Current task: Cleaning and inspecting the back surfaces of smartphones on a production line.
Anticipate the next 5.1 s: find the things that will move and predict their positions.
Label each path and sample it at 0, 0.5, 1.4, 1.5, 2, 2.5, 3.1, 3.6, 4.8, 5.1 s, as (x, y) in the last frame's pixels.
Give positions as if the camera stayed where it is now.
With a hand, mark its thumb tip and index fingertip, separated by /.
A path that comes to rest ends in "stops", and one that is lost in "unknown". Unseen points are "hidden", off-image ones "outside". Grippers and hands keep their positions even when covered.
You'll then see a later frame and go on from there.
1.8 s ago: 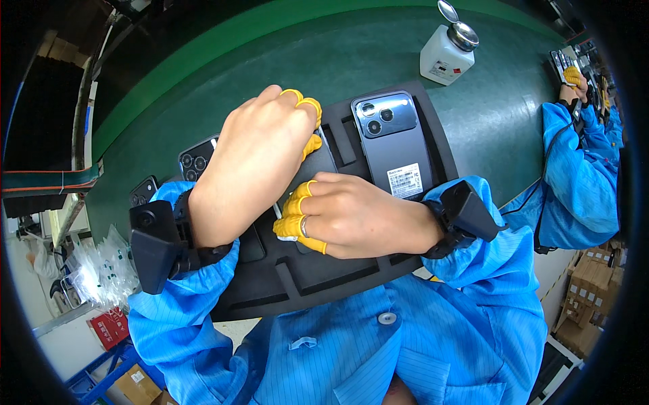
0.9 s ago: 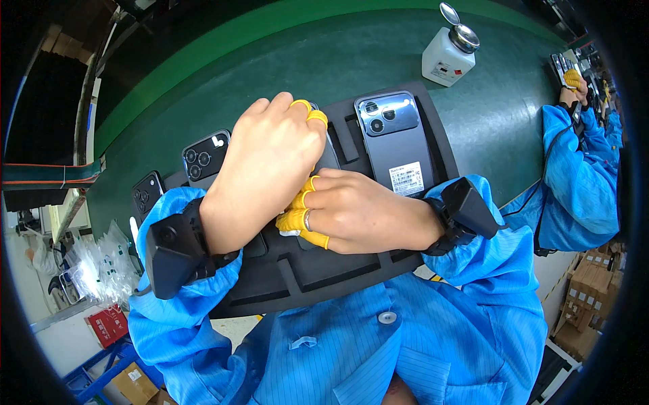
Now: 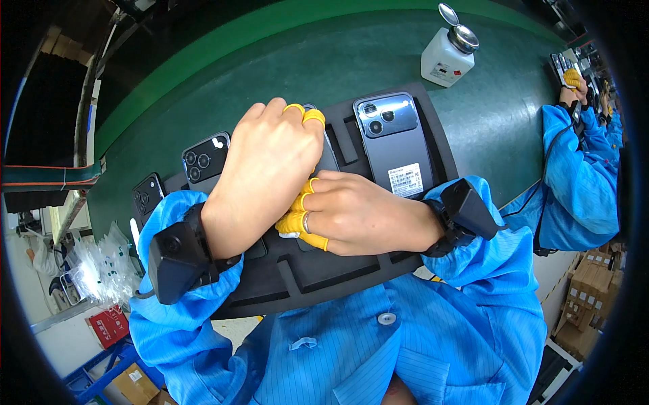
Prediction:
clear protective film: hidden hidden hidden hidden hidden (306, 126) hidden hidden (300, 133) (238, 126)
left hand: (299, 149)/(294, 136) (299, 151)/(295, 136) (301, 151)/(301, 134) (302, 152)/(302, 134) (299, 142)/(298, 130) (292, 140)/(280, 107) (300, 128)/(288, 104) (310, 142)/(300, 126) (281, 116)/(278, 102) (294, 126)/(283, 113)
right hand: (307, 235)/(306, 228) (308, 233)/(304, 226) (309, 233)/(302, 225) (309, 234)/(301, 226) (309, 234)/(306, 227) (308, 239)/(306, 233) (307, 237)/(297, 229) (308, 236)/(296, 226) (301, 233)/(289, 224) (304, 235)/(302, 227)

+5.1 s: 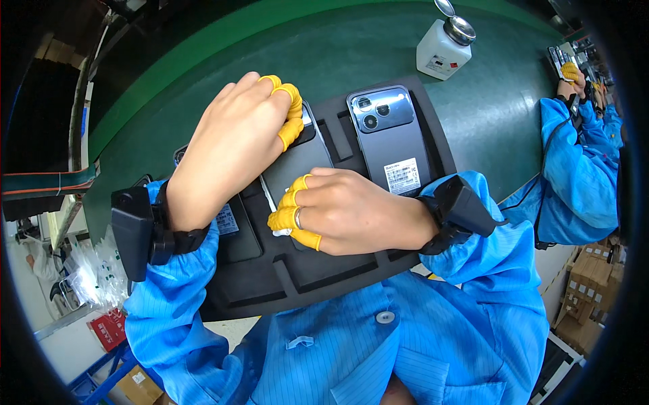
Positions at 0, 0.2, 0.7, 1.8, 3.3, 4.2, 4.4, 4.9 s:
small white cleaning cloth: (281, 232) (281, 231) (289, 228) (378, 191) stops
clear protective film: (229, 124) (187, 123) (106, 127) hidden hidden hidden hidden hidden
left hand: (286, 122)/(274, 109) (272, 115)/(262, 103) (77, 100)/(85, 79) (365, 54)/(376, 40) (331, 106)/(324, 91) (334, 108)/(333, 87) (336, 123)/(337, 103) (339, 123)/(336, 109)
right hand: (299, 233)/(296, 225) (298, 234)/(295, 225) (304, 231)/(289, 219) (392, 197)/(378, 182) (393, 200)/(385, 186) (390, 197)/(379, 179) stops

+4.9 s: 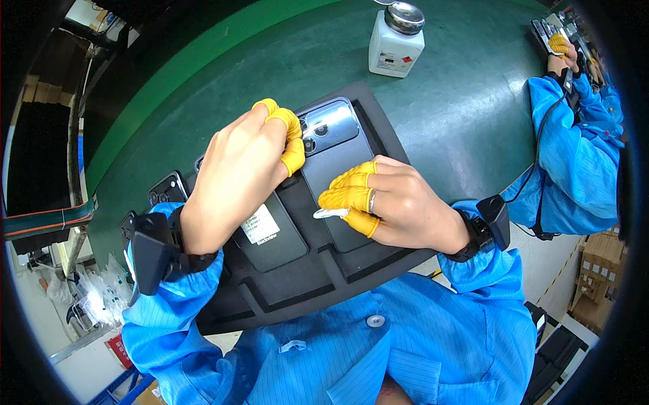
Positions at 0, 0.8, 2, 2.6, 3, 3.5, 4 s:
small white cleaning cloth: (331, 214) (331, 215) (336, 208) (355, 197) (237, 283) hidden hidden
clear protective film: (327, 127) (282, 103) (118, 59) (70, 241) hidden hidden hidden
left hand: (288, 146)/(282, 132) (307, 96)/(297, 88) outside (54, 226)/(71, 206) (114, 233)/(107, 216) (147, 222)/(133, 204) (146, 231)/(136, 220)
right hand: (351, 216)/(335, 201) (349, 218)/(334, 202) (354, 209)/(345, 198) (362, 199)/(351, 192) (249, 286)/(235, 277) (196, 287)/(193, 283) (198, 290)/(189, 283)

